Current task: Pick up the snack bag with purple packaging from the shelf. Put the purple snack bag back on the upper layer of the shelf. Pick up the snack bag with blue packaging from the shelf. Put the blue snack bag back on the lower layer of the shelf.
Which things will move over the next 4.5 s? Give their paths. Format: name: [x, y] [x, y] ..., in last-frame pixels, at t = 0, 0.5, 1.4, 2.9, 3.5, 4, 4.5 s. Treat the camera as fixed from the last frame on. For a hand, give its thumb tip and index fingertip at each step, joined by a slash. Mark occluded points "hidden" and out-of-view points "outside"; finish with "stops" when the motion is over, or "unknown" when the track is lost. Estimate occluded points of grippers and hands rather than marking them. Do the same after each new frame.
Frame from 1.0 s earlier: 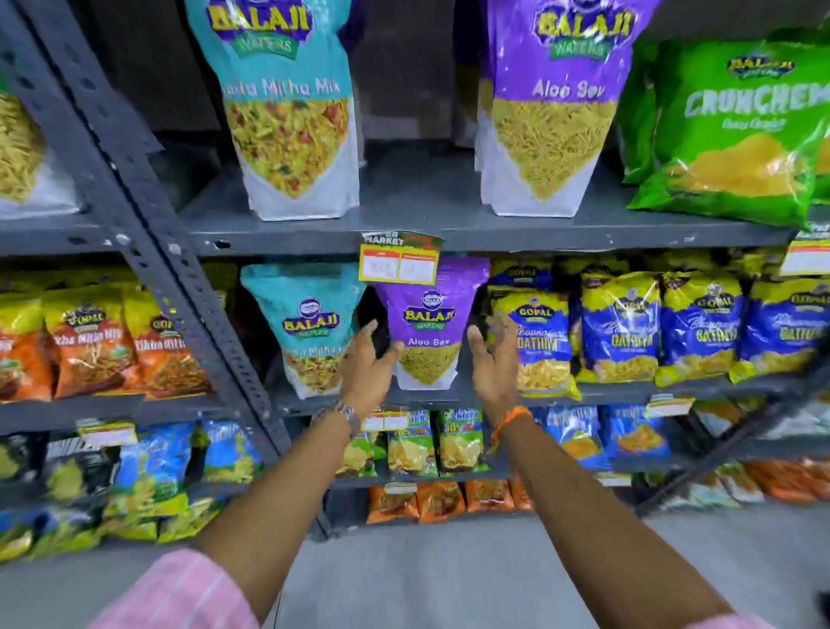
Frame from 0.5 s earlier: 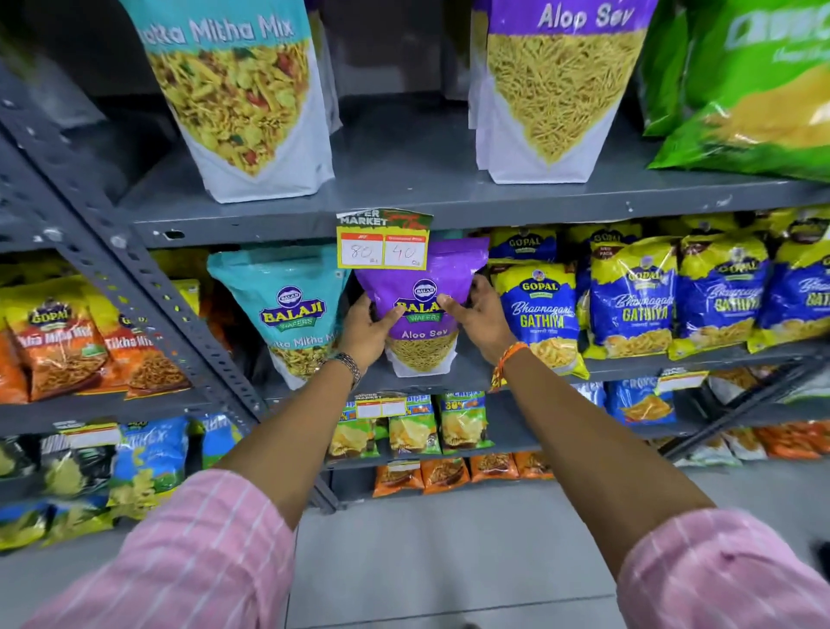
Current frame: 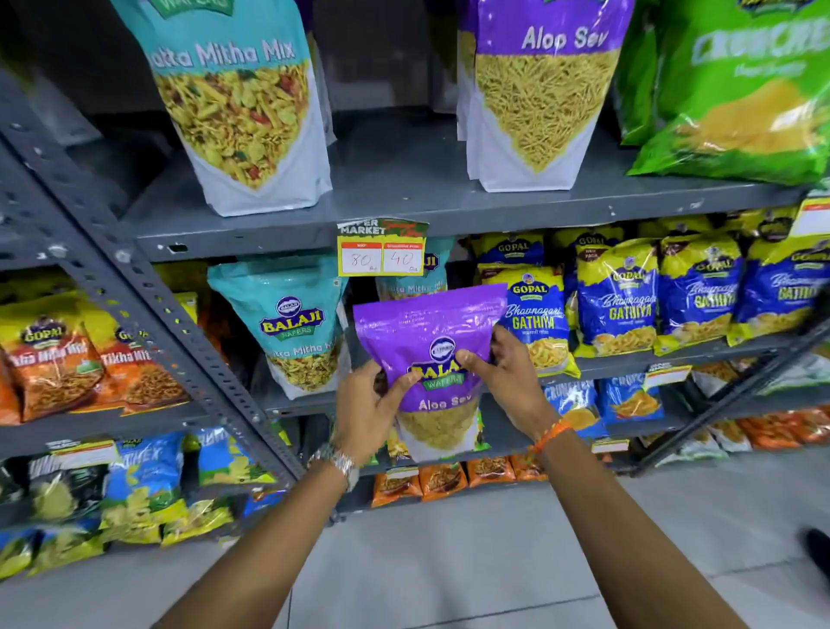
purple Balaji Aloo Sev snack bag: [434, 374] [434, 263] [377, 37] [383, 43] stops
teal-blue Balaji Khatta Mitha Mix snack bag: [236, 80] [236, 80] [236, 80] [198, 65] [193, 106] [389, 367] [423, 362]
left hand: [418, 369]/[408, 368] [396, 231]/[379, 221] outside [223, 166]/[138, 149] [211, 267]/[153, 211] [394, 458]/[360, 410] [436, 427]/[405, 386]
right hand: [459, 353]/[466, 332] [482, 200]/[477, 178] outside [227, 120]/[242, 89] [250, 195]/[250, 131] [414, 417]/[421, 379] [442, 402]/[448, 373]

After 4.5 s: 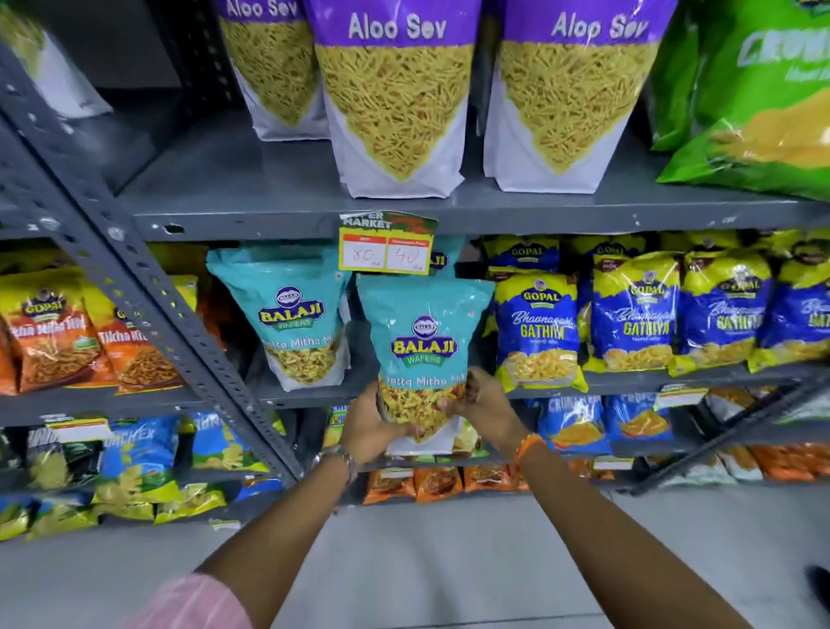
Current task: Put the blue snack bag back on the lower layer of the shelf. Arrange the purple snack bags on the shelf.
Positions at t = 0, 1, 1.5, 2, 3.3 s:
purple Balaji Aloo Sev snack bag: [396, 62] [396, 62] [396, 62] [396, 62] [227, 7]
teal-blue Balaji Khatta Mitha Mix snack bag: [424, 363] [421, 315] stops
left hand: [432, 433]/[403, 387] [419, 366]/[394, 326] [407, 371]/[371, 335] [356, 188]/[294, 139] [247, 147]/[202, 85]
right hand: [440, 407]/[449, 377] [445, 344]/[455, 321] [461, 332]/[487, 310] [415, 160]/[468, 119] [246, 125]/[304, 92]

